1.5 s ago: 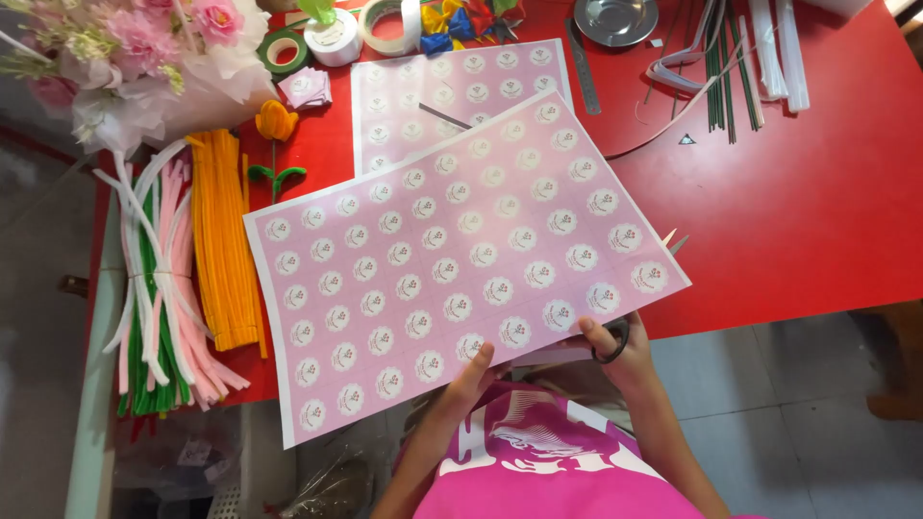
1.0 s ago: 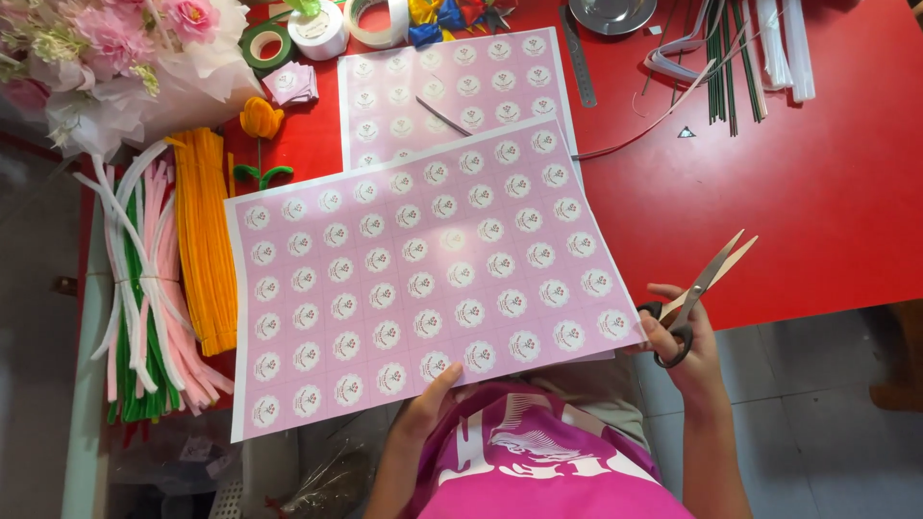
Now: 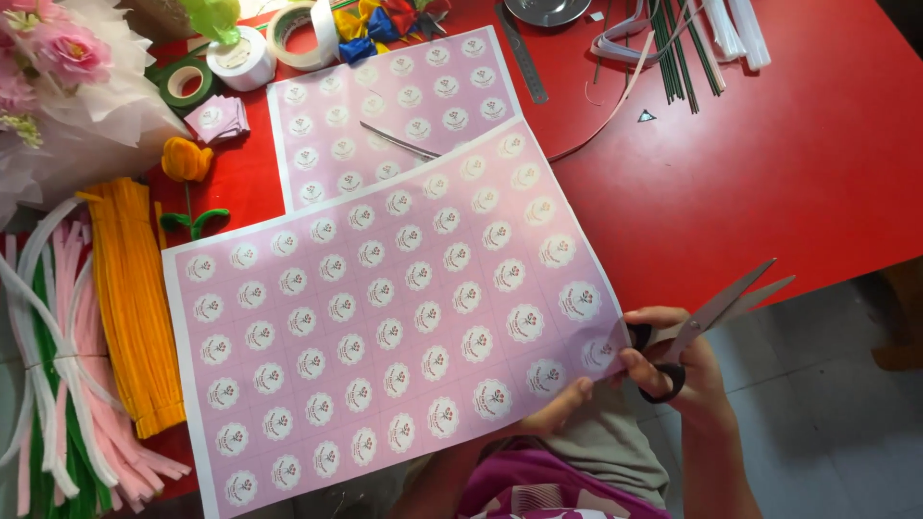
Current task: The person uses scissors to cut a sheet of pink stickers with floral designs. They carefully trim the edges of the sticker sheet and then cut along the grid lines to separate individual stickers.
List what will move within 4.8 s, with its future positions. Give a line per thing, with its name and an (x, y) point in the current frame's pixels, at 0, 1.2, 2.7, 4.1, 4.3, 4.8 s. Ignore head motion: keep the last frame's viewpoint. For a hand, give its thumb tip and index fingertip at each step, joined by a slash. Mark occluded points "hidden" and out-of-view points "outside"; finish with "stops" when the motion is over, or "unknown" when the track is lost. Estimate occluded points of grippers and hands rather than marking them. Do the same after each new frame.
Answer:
pink floral sticker sheet: (392, 324) (276, 306) (315, 301) stops
black-handled scissors: (689, 330) (542, 298) (558, 361) stops
left hand: (598, 412)/(587, 428) (449, 424)/(458, 408) (475, 323)/(497, 311) (482, 340)/(499, 321) (478, 332)/(488, 313) (480, 340)/(494, 317)
right hand: (625, 357)/(632, 318) (519, 330)/(514, 301) (567, 415)/(530, 368) (563, 414)/(530, 356) stops

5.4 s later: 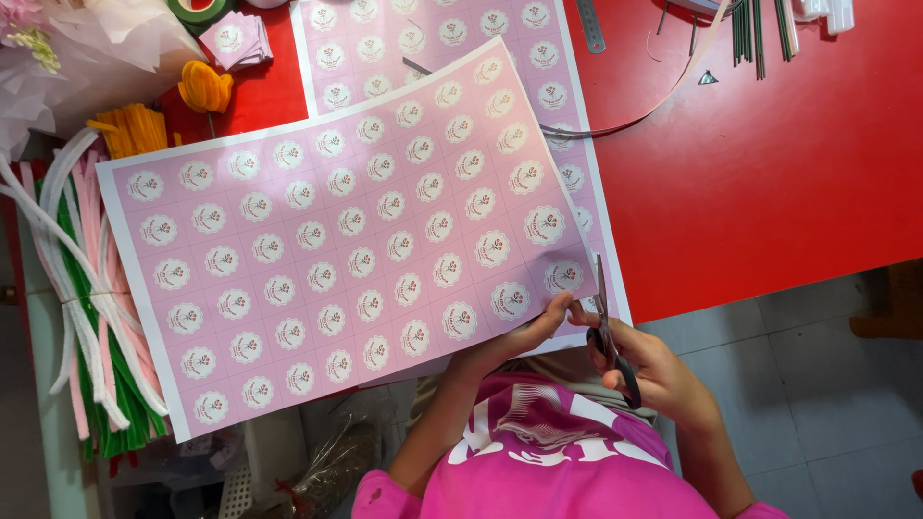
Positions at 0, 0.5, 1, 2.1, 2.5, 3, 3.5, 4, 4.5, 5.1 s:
left hand: (522, 299)/(552, 282) (519, 292)/(553, 280) (524, 288)/(564, 280) (532, 301)/(568, 290) (525, 298)/(561, 289) (528, 298)/(563, 287) (530, 304)/(563, 292) (533, 303)/(569, 292) stops

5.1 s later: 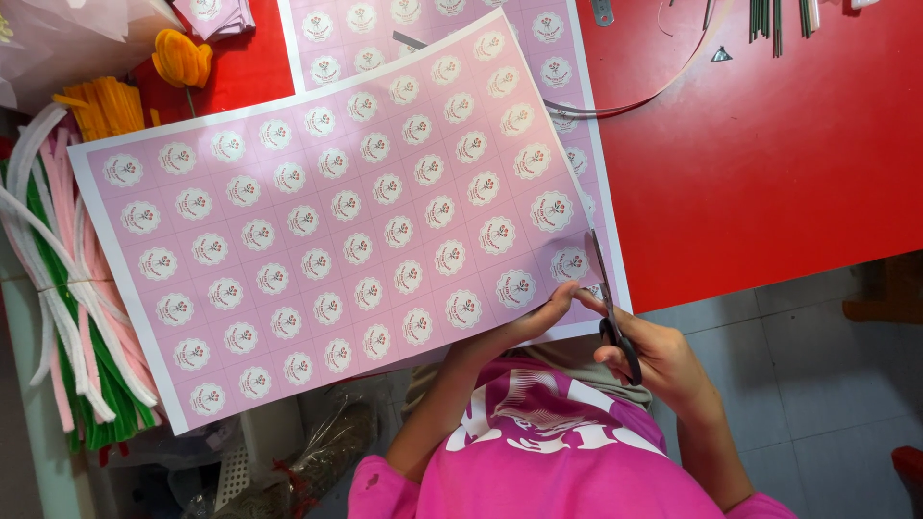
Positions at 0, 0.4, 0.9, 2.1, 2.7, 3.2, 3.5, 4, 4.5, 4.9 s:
pink floral sticker sheet: (346, 228) (347, 228) (347, 227) (376, 242) (371, 258) (372, 256) (376, 255) (381, 257) (372, 264) (369, 255)
black-handled scissors: (610, 307) (610, 306) (607, 301) (630, 299) (630, 320) (626, 334) (628, 348) (628, 339) (617, 300) (618, 305)
left hand: (533, 283)/(573, 276) (535, 290)/(569, 274) (529, 283)/(563, 277) (540, 322)/(572, 255) (574, 386)/(607, 343) (532, 287)/(582, 280) (537, 298)/(576, 318) (537, 318)/(564, 353) (541, 325)/(559, 357) (546, 335)/(557, 354)
right hand: (595, 352)/(587, 303) (595, 353)/(589, 302) (596, 352)/(584, 303) (631, 338)/(600, 299) (646, 375)/(601, 334) (631, 386)/(598, 334) (616, 421)/(602, 336) (654, 401)/(595, 362) (609, 339)/(589, 323) (607, 336)/(598, 333)

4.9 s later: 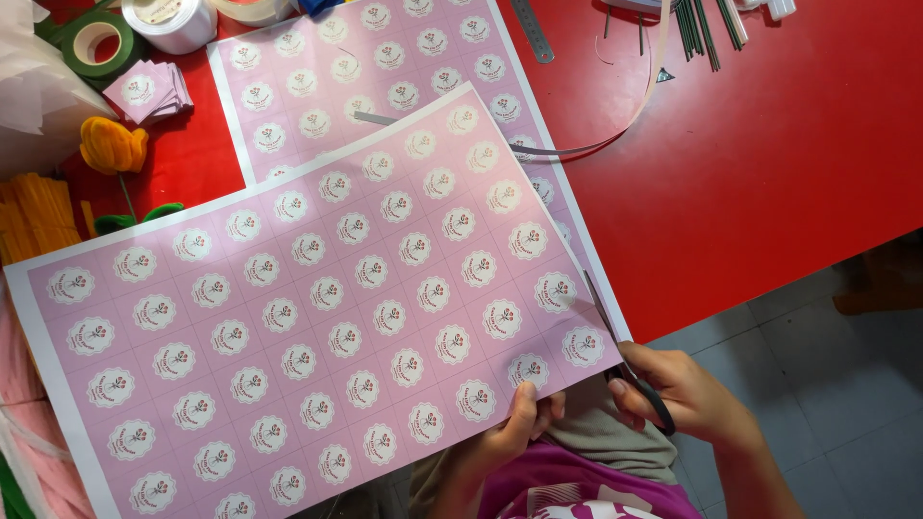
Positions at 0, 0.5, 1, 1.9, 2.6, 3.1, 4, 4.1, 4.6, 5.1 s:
pink floral sticker sheet: (326, 317) (328, 314) (327, 314) (328, 312) (329, 311) (333, 311) (332, 312) (333, 312) (333, 314) (318, 340)
black-handled scissors: (616, 347) (613, 346) (611, 344) (612, 342) (613, 343) (615, 347) (621, 361) (621, 361) (627, 375) (626, 365)
left hand: (540, 391)/(555, 413) (541, 391)/(557, 412) (542, 400)/(555, 409) (536, 396)/(548, 395) (531, 383)/(560, 418) (537, 381)/(561, 417) (541, 384)/(561, 416) (542, 384)/(561, 415) (541, 390)/(563, 427) (408, 508)/(460, 456)
right hand: (610, 385)/(599, 383) (608, 383)/(598, 380) (607, 383)/(591, 362) (608, 379)/(597, 377) (613, 381)/(599, 377) (614, 383)/(602, 381) (616, 384)/(605, 386) (619, 385)/(607, 387) (619, 389)/(617, 396) (620, 385)/(604, 374)

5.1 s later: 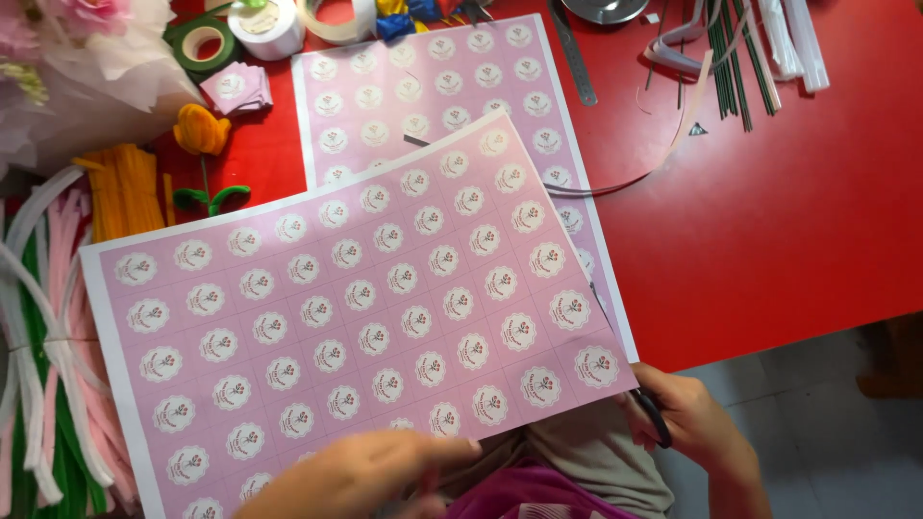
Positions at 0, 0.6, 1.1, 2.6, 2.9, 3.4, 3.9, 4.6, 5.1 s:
pink floral sticker sheet: (361, 329) (372, 325) (351, 307) (344, 294) stops
black-handled scissors: (635, 386) (634, 377) (633, 377) (617, 352) (616, 351) (608, 374) (600, 362) (609, 366) (609, 367)
left hand: (428, 486)/(477, 446) (486, 122)/(484, 127) (463, 86)/(444, 102) (427, 69)/(405, 82) (428, 70)/(404, 83) (442, 81)/(423, 92) (433, 74)/(412, 88) stops
right hand: (628, 404)/(613, 393) (621, 393)/(621, 396) (616, 401)/(609, 381) (623, 407)/(593, 363) (619, 406)/(598, 350) (614, 412)/(587, 400) (592, 418)/(575, 364) (602, 417)/(586, 363) (599, 399)/(585, 366)

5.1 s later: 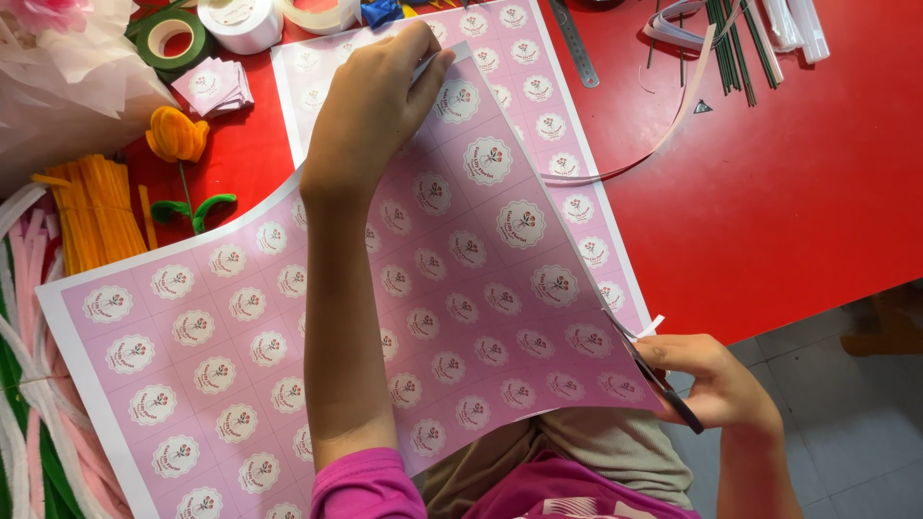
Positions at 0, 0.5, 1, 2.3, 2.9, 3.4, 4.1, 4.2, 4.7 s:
black-handled scissors: (642, 360) (645, 350) (643, 343) (644, 336) (644, 338) (643, 337) (640, 336) (643, 345) (647, 352)
right hand: (634, 394)/(616, 361) (636, 396)/(618, 347) (634, 386)/(621, 342) (642, 384)/(631, 330) (641, 380)/(631, 333) (639, 381)/(631, 337) (629, 387)/(614, 351) (634, 391)/(621, 360) (637, 392)/(640, 397)

